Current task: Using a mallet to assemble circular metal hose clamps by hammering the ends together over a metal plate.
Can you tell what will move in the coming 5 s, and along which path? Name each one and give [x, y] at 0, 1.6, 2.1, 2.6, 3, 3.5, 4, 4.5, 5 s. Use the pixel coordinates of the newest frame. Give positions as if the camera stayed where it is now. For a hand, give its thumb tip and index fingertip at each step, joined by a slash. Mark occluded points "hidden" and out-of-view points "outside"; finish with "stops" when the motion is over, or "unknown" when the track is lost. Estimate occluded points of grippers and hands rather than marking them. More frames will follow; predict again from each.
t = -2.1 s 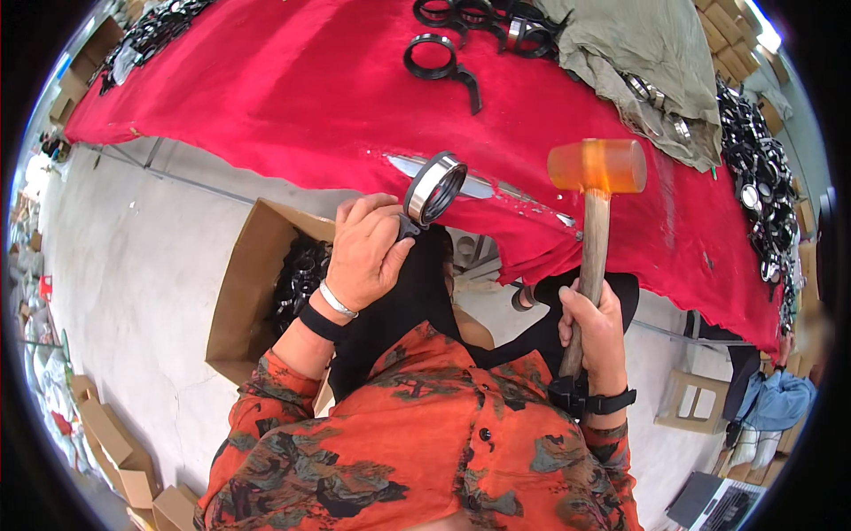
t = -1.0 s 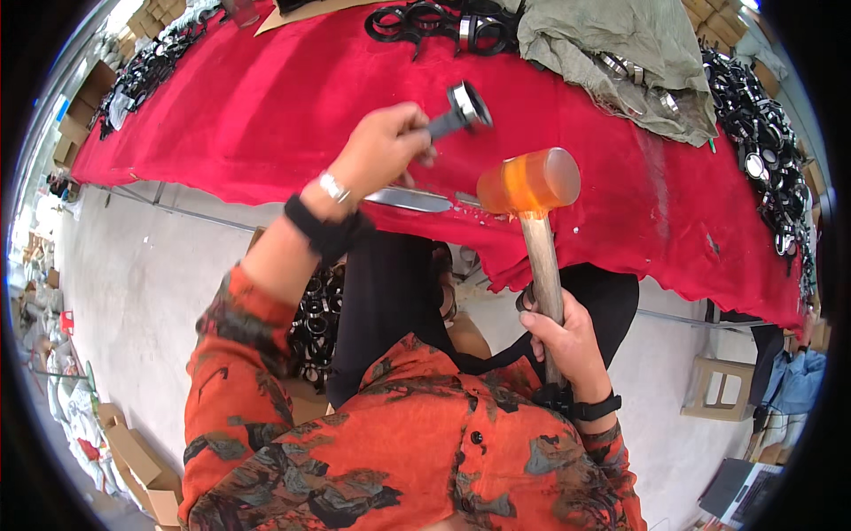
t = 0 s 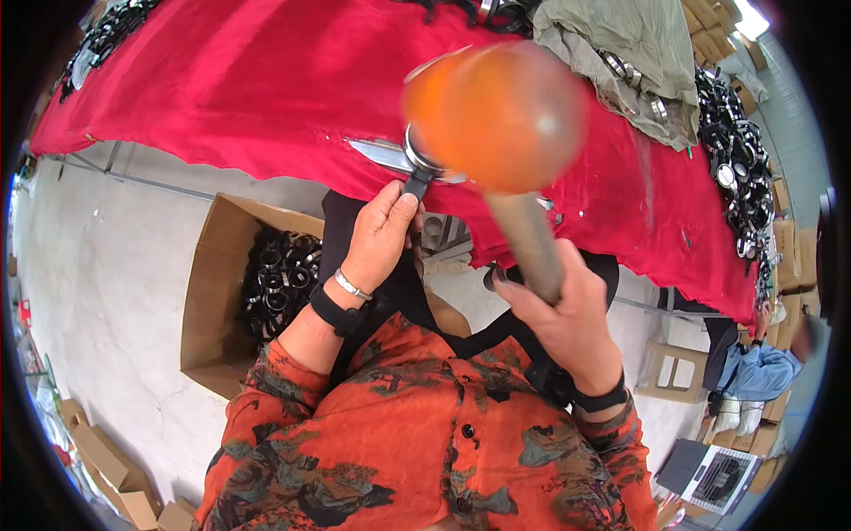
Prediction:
orange mallet with wooden handle: [511, 186] [493, 227] [415, 161] [513, 87] [536, 100] [439, 119] [460, 162] [508, 176] [544, 190]
black ring clamp with steel band: [420, 151] [432, 142] [436, 142] [428, 144] [429, 144] [429, 146] [413, 181] [420, 142] hidden
left hand: [412, 196]/[417, 212] [407, 192]/[416, 209] [411, 197]/[416, 214] [410, 199]/[418, 216] [409, 198]/[417, 215] [410, 195]/[417, 213] [408, 198]/[415, 214] [393, 193]/[406, 210] [333, 148]/[327, 145]
right hand: [503, 285]/[533, 262] [507, 289]/[533, 276] [469, 258]/[506, 234] [508, 186]/[534, 193] [524, 201]/[545, 201] [480, 199]/[515, 191] [501, 258]/[535, 237] [510, 254]/[516, 258] [544, 259]/[534, 268]

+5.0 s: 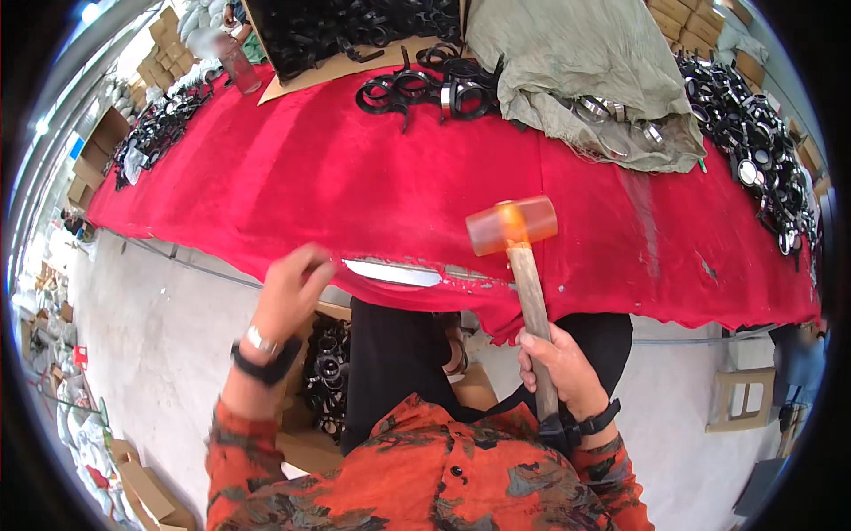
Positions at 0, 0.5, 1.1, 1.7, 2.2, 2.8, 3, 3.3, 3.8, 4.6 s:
orange mallet with wooden handle: [523, 269] [510, 288] [514, 284] [518, 263] [401, 276] [460, 168] [468, 216] [485, 250] [435, 212] [424, 185]
black ring clamp with steel band: [383, 93] [384, 89] [425, 229] [388, 258] [389, 257] [378, 260] [385, 258] [387, 256] [386, 256] [376, 260]
left hand: [331, 266]/[329, 263] [406, 124]/[404, 112] [398, 291]/[404, 269] [382, 290]/[397, 298] [390, 290]/[404, 305] stops
right hand: [527, 336]/[524, 345] [527, 364]/[517, 359] [517, 359]/[507, 346] [501, 371]/[522, 339] [443, 346]/[472, 323] [470, 275]/[502, 269] [474, 295]/[498, 295] [477, 331]/[496, 329] [458, 288]/[495, 280] [446, 278]/[485, 264]

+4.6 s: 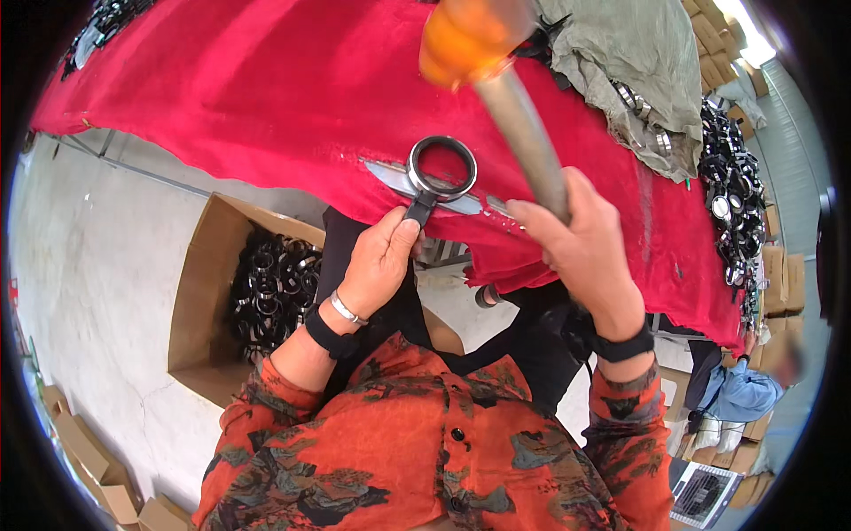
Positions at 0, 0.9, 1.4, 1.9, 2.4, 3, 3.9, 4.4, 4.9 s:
orange mallet with wooden handle: [508, 104] [500, 238] [542, 224] [566, 187] [511, 144] [480, 136] [535, 227] [574, 231] [538, 243]
black ring clamp with steel band: [441, 170] [440, 162] [432, 163] [436, 163] [436, 166] [442, 167] [412, 170] hidden hidden
left hand: [414, 217]/[419, 235] [415, 211]/[421, 231] [407, 210]/[415, 233] [411, 214]/[419, 234] [415, 222]/[417, 242] [416, 221]/[421, 239] [372, 219]/[383, 232] [436, 119]/[428, 114] [517, 50]/[522, 19]
right hand: [509, 213]/[544, 209] [503, 305]/[528, 289] [521, 312]/[539, 307] [521, 280]/[534, 275] [513, 218]/[532, 230] [502, 214]/[538, 205] [529, 302]/[527, 308] [560, 304]/[541, 289] [568, 348]/[524, 309]

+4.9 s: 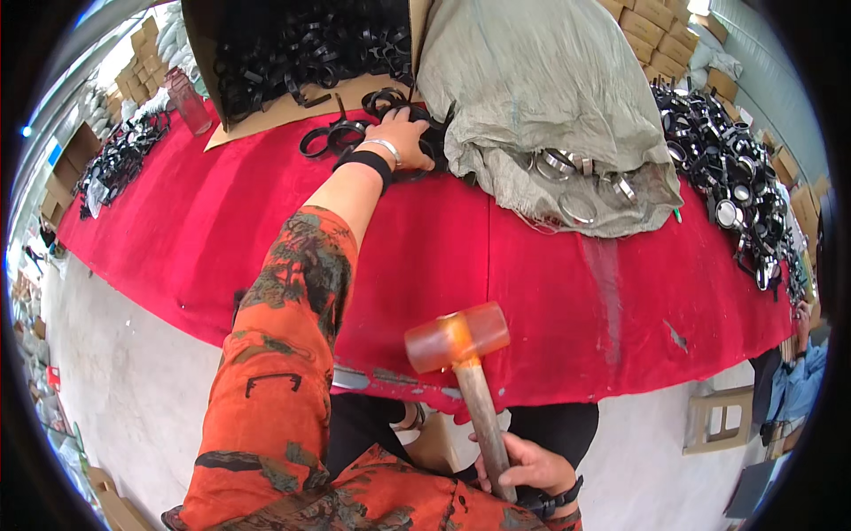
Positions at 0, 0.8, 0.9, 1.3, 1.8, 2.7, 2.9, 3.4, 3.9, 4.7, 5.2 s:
orange mallet with wooden handle: [471, 378] [450, 394] [446, 399] [415, 412] [447, 382] [462, 366] [459, 370] [478, 333] [475, 358] [458, 381] [456, 381]
black ring clamp with steel band: hidden [351, 285] [351, 285] [351, 285] [351, 285] [351, 285] [351, 285] [351, 285] [367, 275] [317, 203] [313, 285]
black ring clamp with steel band: [388, 101] [395, 101] [396, 103] [384, 135] [384, 167] stops
black plastic ring with handle: hidden hidden hidden [388, 127] [388, 127] [381, 123] [401, 80] [394, 108] stops
black plastic ring with handle: hidden hidden hidden hidden [328, 183] [341, 195] stops
black plastic ring with handle: [316, 142] hidden hidden hidden hidden hidden hidden [310, 187] [301, 207] stops
left hand: [424, 169]/[423, 129] [393, 104]/[383, 94] [393, 105]/[383, 94] [365, 136]/[370, 127] [344, 162]/[358, 154] [358, 118]/[359, 120] [327, 82]/[336, 80] [309, 173]/[306, 168] [391, 320]/[385, 271] [281, 213]/[282, 199] [285, 300]/[282, 285]
right hand: [502, 480]/[471, 440] [498, 468]/[476, 434] [499, 467]/[478, 433] [483, 473]/[467, 440] [490, 465]/[463, 450] [494, 450]/[467, 436] [493, 451]/[466, 438] [501, 435]/[465, 421] [496, 455]/[465, 439] [469, 449]/[449, 429] [466, 448]/[445, 436]

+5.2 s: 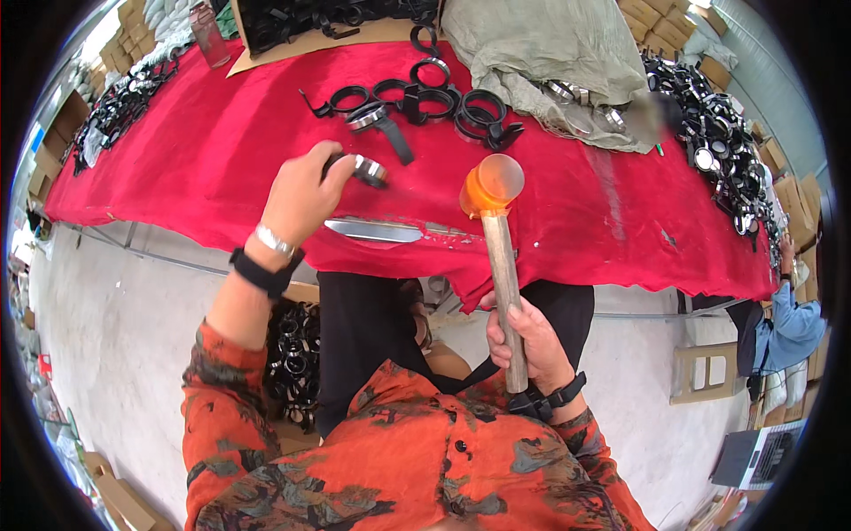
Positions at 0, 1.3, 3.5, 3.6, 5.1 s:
orange mallet with wooden handle: [499, 239] [500, 246] [401, 197] [398, 196] [493, 204]
black ring clamp with steel band: [356, 169] [410, 217] [415, 221] [416, 220] [407, 214]
left hand: [346, 161]/[340, 153] [391, 255]/[393, 270] [398, 261]/[397, 274] [398, 260]/[396, 273] [394, 253]/[396, 270]
right hand: [511, 306]/[487, 301] [510, 328]/[508, 306] [447, 275]/[469, 271] [447, 274]/[471, 268] [502, 287]/[499, 288]

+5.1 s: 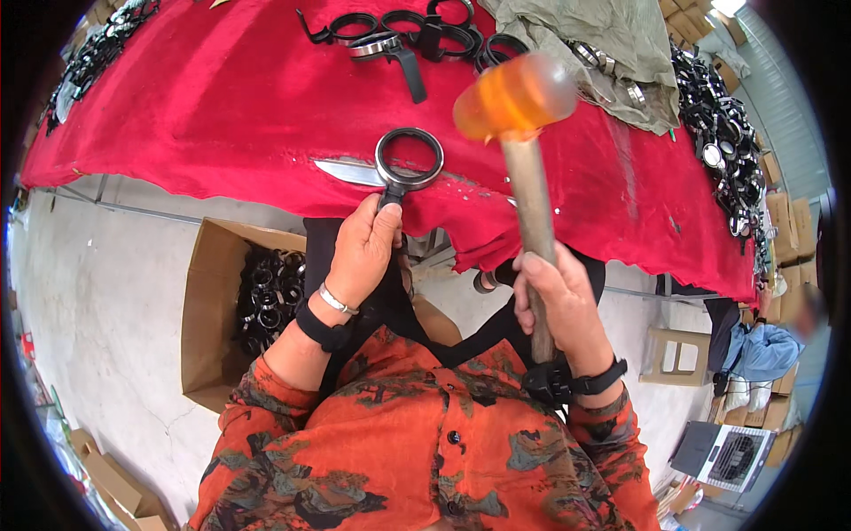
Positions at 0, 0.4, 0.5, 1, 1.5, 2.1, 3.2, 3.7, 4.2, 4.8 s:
orange mallet with wooden handle: [524, 159] [498, 122] [470, 148] [454, 116] [429, 209] [528, 202] [521, 201] [532, 177] [410, 198] [497, 109]
black ring clamp with steel band: [410, 158] [414, 159] [421, 158] [415, 162] [427, 155] [316, 244] hidden hidden hidden hidden
black ring clamp with steel band: [376, 46] [376, 46] [376, 46] [376, 46] [376, 46] [376, 46] [401, 148] [413, 156] [423, 152] [412, 158]
left hand: [396, 203]/[396, 223] [399, 206]/[398, 226] [404, 208]/[401, 227] [401, 209]/[397, 226] [402, 208]/[403, 220] [280, 257]/[279, 258] [355, 179]/[364, 180] [389, 203]/[393, 221] [394, 203]/[403, 213] [391, 205]/[394, 225]
right hand: [529, 256]/[519, 254] [501, 217]/[506, 232] [487, 217]/[500, 234] [486, 208]/[498, 224] [480, 294]/[502, 281] [529, 273]/[519, 283] [521, 280]/[515, 271] [524, 291]/[526, 259] [461, 281]/[483, 259] [517, 197]/[525, 213]

